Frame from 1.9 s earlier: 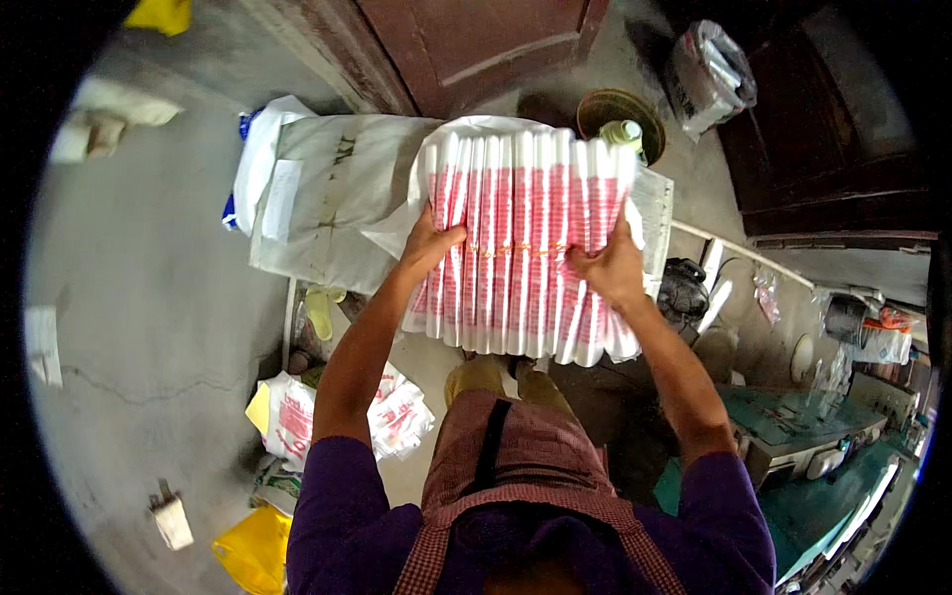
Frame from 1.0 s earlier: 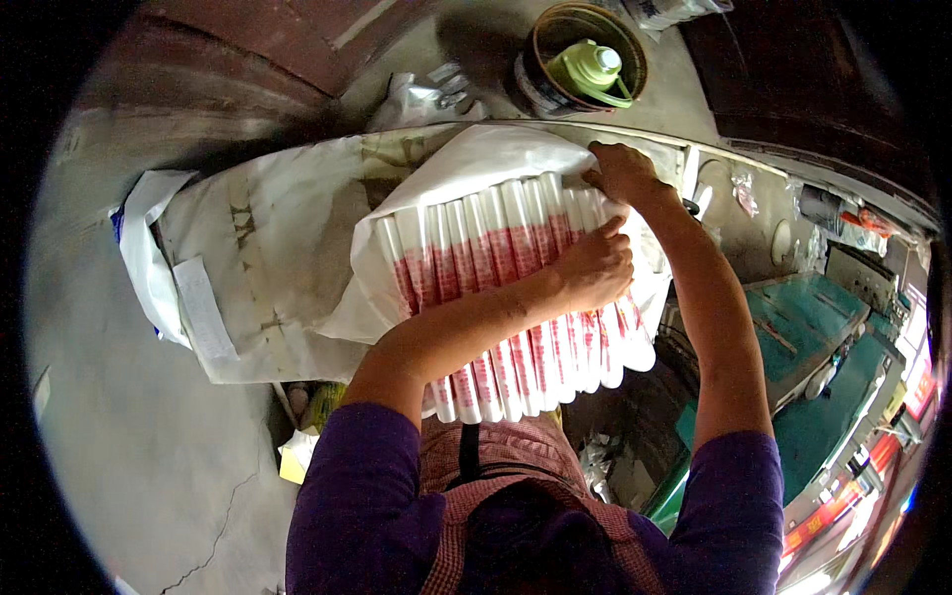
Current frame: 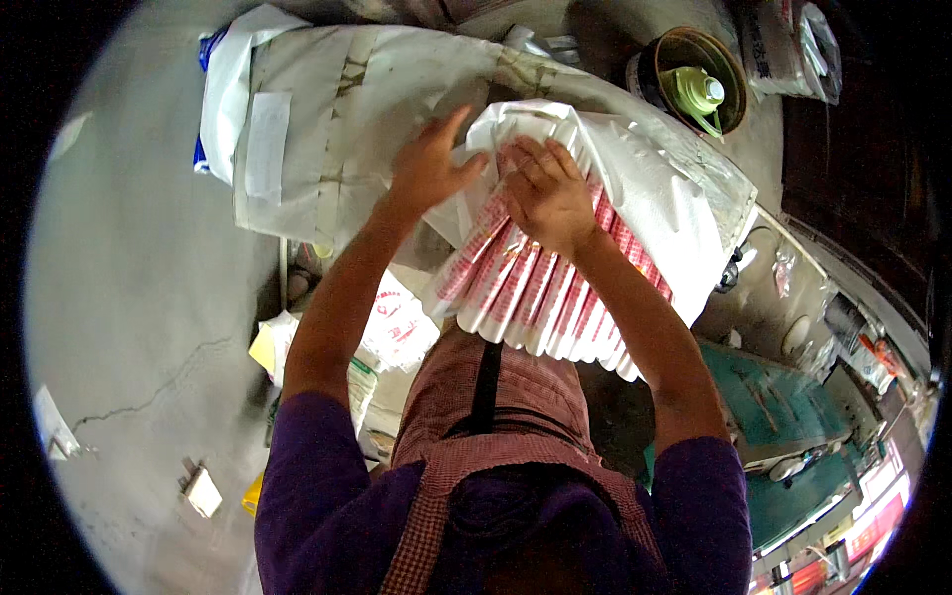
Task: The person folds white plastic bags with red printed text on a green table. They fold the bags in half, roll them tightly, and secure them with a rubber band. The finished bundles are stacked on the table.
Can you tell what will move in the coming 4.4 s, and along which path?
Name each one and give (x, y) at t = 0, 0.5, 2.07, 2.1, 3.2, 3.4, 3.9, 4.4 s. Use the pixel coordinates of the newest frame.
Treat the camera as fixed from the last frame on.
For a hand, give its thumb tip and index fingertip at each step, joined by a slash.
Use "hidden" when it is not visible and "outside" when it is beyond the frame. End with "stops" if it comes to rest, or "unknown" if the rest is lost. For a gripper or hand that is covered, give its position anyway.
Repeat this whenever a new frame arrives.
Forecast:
bunch of rolled red-printed bags: (547, 275) (547, 316) (632, 245) (639, 246) hidden hidden hidden hidden
large white sack: (617, 186) (560, 199) (614, 165) (619, 167) (680, 358) (685, 348) stops
rolled bundle of printed bags: hidden hidden hidden hidden (720, 469) (720, 469) (703, 458) (674, 494)
rolled bundle of printed bags: hidden hidden hidden hidden (739, 461) (739, 461) (741, 464) (722, 480)
left hand: (479, 149)/(465, 124) (449, 285)/(423, 242) (631, 372)/(678, 369) (633, 369)/(673, 365) (689, 531)/(704, 530) (679, 567)/(688, 567) (707, 554)/(716, 553) (723, 525)/(739, 527)
right hand: (509, 198)/(509, 176) (512, 230)/(512, 205) (661, 319)/(661, 306) (657, 313)/(657, 304) (685, 544)/(684, 542) (706, 551)/(706, 546) (743, 532)/(741, 523) (714, 542)/(723, 541)

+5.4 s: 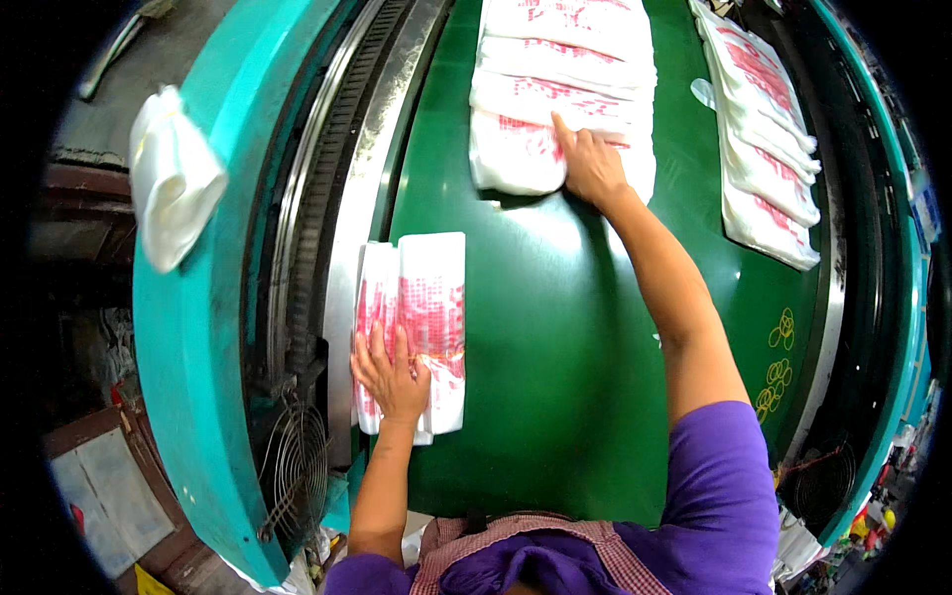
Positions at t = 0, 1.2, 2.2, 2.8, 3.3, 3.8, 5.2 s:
rolled bundle of printed bags: (372, 320) (354, 330) stops
rolled bundle of printed bags: (402, 350) (382, 342) stops
pack of white red-printed bags: hidden (615, 317) (662, 250) (693, 353) (583, 535) (589, 525) (574, 542)
pile of flat printed bags: (562, 89) (553, 406) (579, 369) (693, 392) stops
left hand: (415, 357)/(400, 325) (534, 455)/(528, 436) (582, 300)/(569, 264) (584, 419)/(578, 389) (500, 550)/(511, 537) (561, 513)/(560, 506) (543, 532)/(550, 524)
right hand: (568, 171)/(557, 117) (630, 350)/(624, 335) (720, 223)/(723, 216) (697, 413)/(705, 411) (599, 544)/(607, 533) (607, 535)/(606, 526) (609, 532)/(596, 524)

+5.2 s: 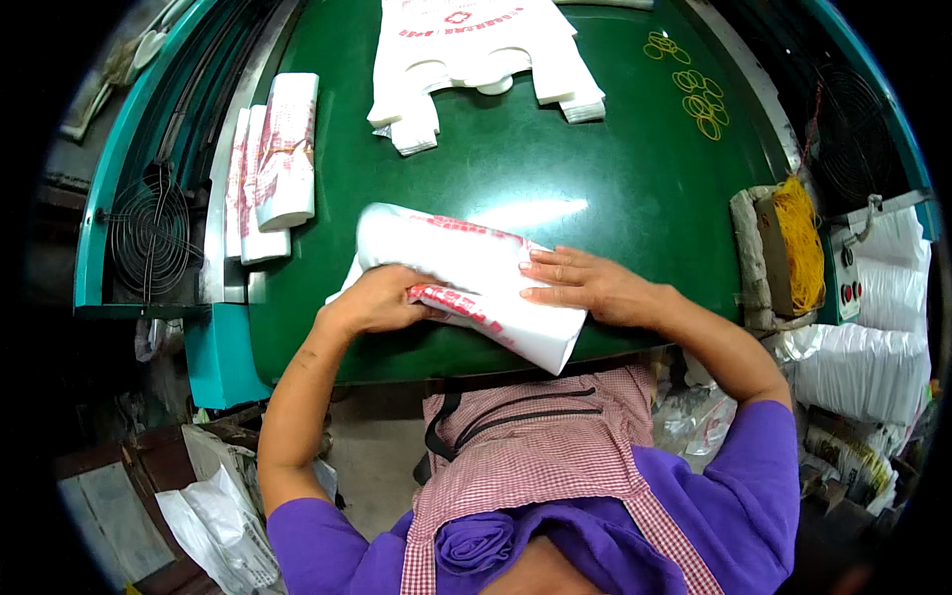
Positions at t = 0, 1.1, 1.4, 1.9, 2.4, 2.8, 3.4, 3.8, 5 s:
pack of white red-printed bags: (469, 283) (509, 273) (474, 239) (509, 234) (385, 183) (321, 152) (314, 144) stops
pack of white red-printed bags: (469, 30) (469, 30) (469, 30) (469, 30) (469, 30) (486, 26) (492, 208) (486, 185) (500, 255)
yellow rubber band: hidden (716, 116) (719, 110) (578, 122) (380, 183) (314, 148) stops
left hand: (435, 318)/(443, 302) (518, 271)/(505, 234) (474, 247)/(466, 214) (437, 271)/(461, 221) (323, 208)/(310, 184) (320, 226)/(312, 199) (417, 374)/(429, 347) (484, 248)/(482, 223) (448, 325)/(461, 305)
right hand: (563, 292)/(525, 278) (712, 111)/(720, 114) (720, 101)/(721, 99) (599, 171)/(574, 174) (356, 205)/(364, 165) (476, 96)/(477, 73) (620, 363)/(596, 312) (523, 243)/(526, 228) (578, 254)/(556, 222)

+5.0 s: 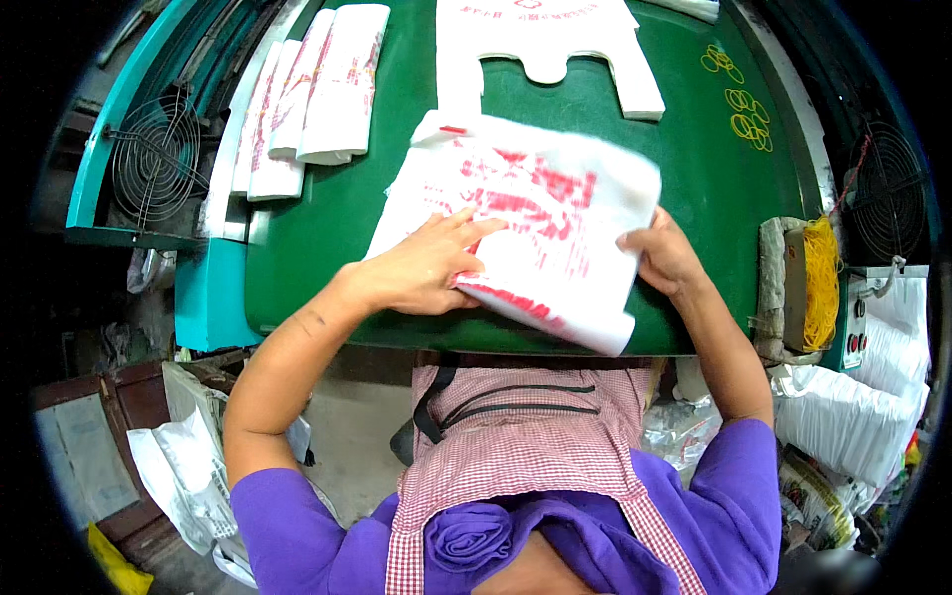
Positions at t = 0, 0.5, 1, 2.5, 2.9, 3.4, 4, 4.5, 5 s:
pack of white red-printed bags: (528, 223) (524, 207) (521, 233) (424, 88) (390, 53) (363, 79) stops
pack of white red-printed bags: (533, 18) (533, 18) (533, 18) (533, 18) (556, 34) (530, 191) (527, 191) (520, 165) (521, 252)
yellow rubber band: hidden hidden hidden (415, 66) (379, 42) (366, 64) stops
left hand: (464, 288)/(482, 269) (481, 222)/(496, 208) (516, 196)/(517, 161) (396, 118)/(388, 82) (374, 154)/(376, 108) (427, 319)/(439, 299) (512, 305)/(541, 277) (496, 245)/(518, 208) (457, 301)/(473, 284)
right hand: (618, 236)/(598, 199) (628, 247)/(600, 222) (627, 173)/(629, 161) (412, 98)/(429, 59) (579, 121)/(576, 114) (644, 356)/(634, 319) (580, 260)/(578, 229) (576, 299)/(572, 235) (626, 290)/(597, 259)

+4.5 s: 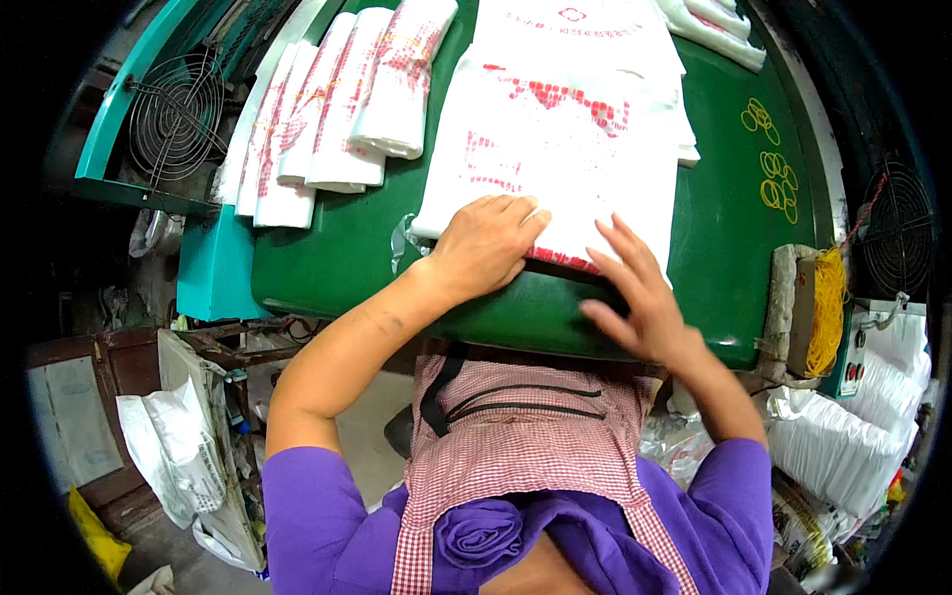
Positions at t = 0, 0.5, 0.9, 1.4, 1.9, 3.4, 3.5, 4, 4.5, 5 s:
pack of white red-printed bags: (550, 171) (545, 257) (564, 235) (582, 249) (546, 273) (428, 56) (419, 65) (432, 59) stops
pack of white red-printed bags: (573, 18) (573, 18) (573, 18) (573, 18) (573, 18) (573, 18) (573, 18) (573, 71) (581, 180) (584, 172)
yellow rubber band: hidden hidden hidden hidden (770, 172) hidden hidden hidden (435, 47) (435, 47)
left hand: (519, 247)/(545, 213) (478, 298)/(494, 283) (524, 243)/(541, 221) (561, 238)/(566, 201) (530, 279)/(528, 249) (459, 148)/(459, 94) (442, 147)/(447, 104) (445, 186)/(448, 137) (451, 287)/(471, 279) (540, 282)/(579, 264)
right hand: (593, 307)/(596, 246) (640, 303)/(617, 270) (673, 291)/(643, 264) (664, 231)/(671, 220) (766, 176)/(776, 179) (427, 89)/(434, 66) (445, 88)/(451, 66) (583, 161)/(586, 153) (662, 354)/(662, 308) (591, 249)/(598, 226)

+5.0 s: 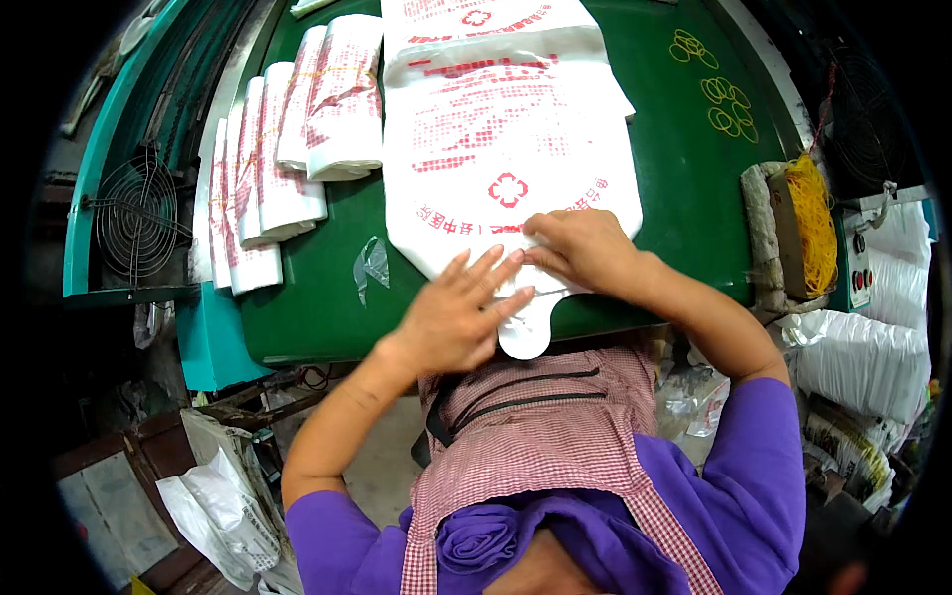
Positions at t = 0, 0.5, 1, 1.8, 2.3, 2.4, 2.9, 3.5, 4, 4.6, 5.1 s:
pack of white red-printed bags: (507, 178) (500, 171) (522, 224) (529, 261) (539, 283) (527, 300) (490, 235) (409, 210) (303, 133) (344, 108) (344, 108)
pack of white red-printed bags: (479, 18) (479, 18) (479, 18) (479, 18) (479, 18) (479, 18) (479, 18) (479, 18) (461, 44) (528, 211) (522, 201)
yellow rubber band: hidden hidden hidden hidden (711, 121) (706, 108) (615, 114) (391, 176) (367, 139) (344, 102) (344, 102)
left hand: (487, 301)/(519, 275) (486, 212)/(485, 173) (456, 280)/(484, 261) (492, 310)/(516, 265) (532, 295)/(528, 256) (515, 325)/(509, 288) (455, 251)/(465, 199) (398, 182)/(387, 152) (348, 158)/(350, 135) (426, 378)/(458, 334) (496, 252)/(499, 233)
right hand: (532, 254)/(535, 228) (536, 266)/(532, 196) (629, 210)/(599, 178) (601, 318)/(599, 258) (702, 119)/(710, 116) (706, 108)/(712, 109) (552, 199)/(535, 164) (448, 211)/(458, 139) (456, 100)/(468, 96) (642, 352)/(628, 296) (617, 293)/(605, 271)

